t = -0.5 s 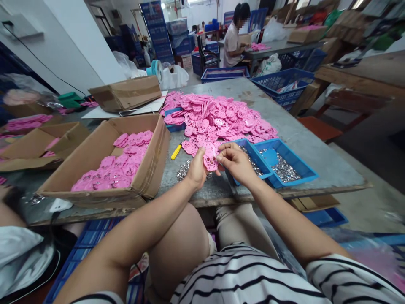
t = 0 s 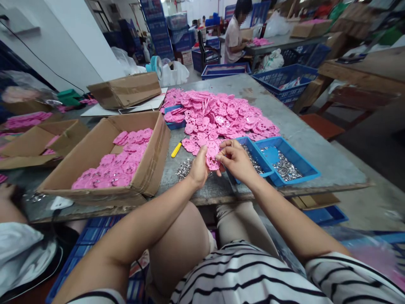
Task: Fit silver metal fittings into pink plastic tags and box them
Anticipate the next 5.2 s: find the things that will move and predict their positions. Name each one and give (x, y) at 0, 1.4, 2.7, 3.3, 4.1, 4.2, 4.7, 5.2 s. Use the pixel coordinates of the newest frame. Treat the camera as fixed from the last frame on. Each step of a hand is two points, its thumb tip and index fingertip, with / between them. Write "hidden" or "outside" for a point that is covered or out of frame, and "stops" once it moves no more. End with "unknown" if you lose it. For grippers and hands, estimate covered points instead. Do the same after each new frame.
pink plastic tag: (213, 157) (215, 156) (214, 152) (213, 151) (216, 159) (216, 159) (207, 151) (208, 151)
small silver metal fitting: hidden hidden (221, 158) (221, 157) (219, 158) (219, 158) (218, 158) (217, 150)
left hand: (206, 146)/(220, 142) (216, 154)/(218, 148) (228, 164)/(217, 152) (230, 160)/(215, 153) (235, 172)/(224, 161) (233, 173)/(224, 162) (221, 159)/(210, 152) (206, 137)/(214, 143)
right hand: (216, 156)/(218, 161) (237, 166)/(236, 165) (217, 158)/(222, 159) (222, 157)/(225, 158) (223, 169)/(229, 165) (221, 170)/(229, 166) (212, 157)/(220, 159) (216, 147)/(222, 156)

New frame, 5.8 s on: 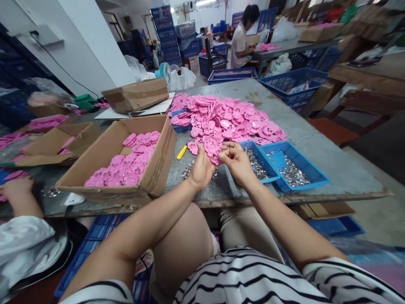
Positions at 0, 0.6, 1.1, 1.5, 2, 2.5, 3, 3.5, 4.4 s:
pink plastic tag: (212, 151) (212, 150) (212, 148) (212, 146) (211, 146) (195, 143) (192, 144) (193, 144) (205, 152)
left hand: (200, 139)/(219, 134) (202, 139)/(220, 134) (217, 150)/(215, 136) (223, 155)/(213, 135) (220, 156)/(214, 137) (207, 150)/(200, 136) (204, 150)/(196, 137) (204, 150)/(196, 138) (219, 161)/(210, 153)
right hand: (217, 154)/(221, 160) (219, 154)/(222, 159) (219, 152)/(220, 158) (219, 152)/(222, 158) (219, 153)/(221, 159) (222, 159)/(221, 162) (220, 172)/(218, 171) (220, 170)/(218, 172) (221, 162)/(221, 164)

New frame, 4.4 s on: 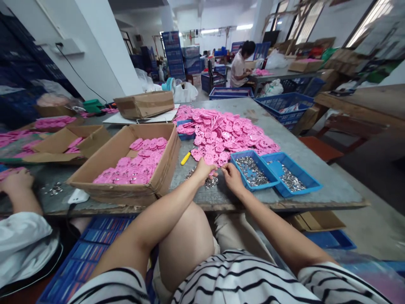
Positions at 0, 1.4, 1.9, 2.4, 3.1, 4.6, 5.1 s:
pink plastic tag: (208, 159) (210, 158) (210, 154) (208, 153) (209, 155) (217, 156) (216, 156)
left hand: (220, 167)/(213, 160) (226, 160)/(216, 157) (225, 157)/(212, 152) (206, 146)/(213, 143) (223, 158)/(211, 154) (226, 163)/(226, 149) (228, 163)/(228, 150)
right hand: (222, 169)/(222, 171) (221, 162)/(220, 162) (221, 158)/(223, 163) (222, 155)/(223, 158) (222, 159)/(224, 162) stops

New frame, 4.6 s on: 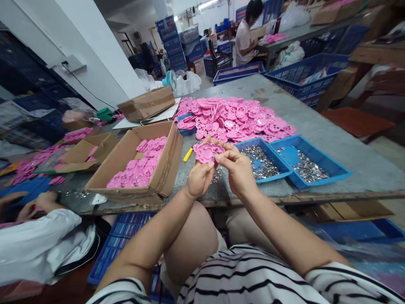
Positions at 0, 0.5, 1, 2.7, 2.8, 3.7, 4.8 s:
left hand: (217, 160)/(219, 143) (219, 160)/(220, 144) (211, 158)/(205, 135) unknown
right hand: (213, 153)/(217, 161) (213, 154)/(217, 160) (218, 154)/(222, 159) (223, 182)/(228, 187) (222, 182)/(228, 188) (221, 182)/(225, 188) (224, 164)/(220, 163)

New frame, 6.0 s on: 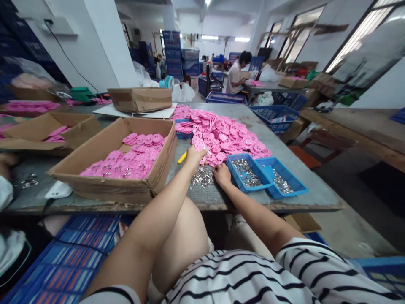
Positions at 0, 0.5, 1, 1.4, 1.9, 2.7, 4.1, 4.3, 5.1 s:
pink plastic tag: (200, 148) (203, 149) (207, 154) (209, 153) (208, 151) (213, 146) (212, 145) (212, 145) (210, 143)
left hand: (211, 149)/(206, 148) (212, 153)/(208, 151) (215, 163)/(210, 156) (216, 161)/(212, 150) (218, 157)/(212, 150) (212, 144)/(217, 132) (212, 145)/(218, 134) stops
right hand: (214, 169)/(213, 170) (217, 168)/(215, 169) (217, 166)/(218, 170) (213, 158)/(217, 163) (214, 156)/(217, 158) (218, 149)/(220, 153) (216, 147)/(218, 154) (216, 147)/(217, 153) (214, 147)/(214, 153)

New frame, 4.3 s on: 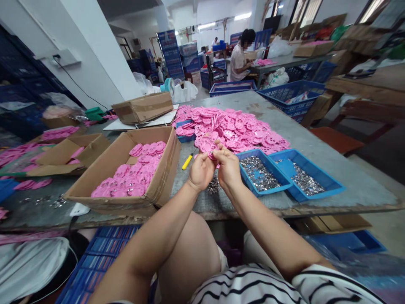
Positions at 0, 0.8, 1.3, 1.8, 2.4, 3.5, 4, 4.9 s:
pink plastic tag: (209, 149) (207, 147) (207, 145) (197, 185) (196, 189) (191, 191) (193, 191) (202, 195)
left hand: (209, 150)/(216, 136) (208, 151)/(213, 136) (206, 150)/(209, 133) (185, 187)/(194, 167) (184, 189)/(199, 170) (201, 195)/(185, 173) (199, 197)/(188, 177) (204, 197)/(203, 184)
right hand: (213, 152)/(216, 159) (212, 152)/(213, 157) (212, 149)/(212, 156) (206, 187)/(210, 197) (205, 190)/(208, 197) (227, 178)/(230, 181) (230, 171)/(233, 174) unknown

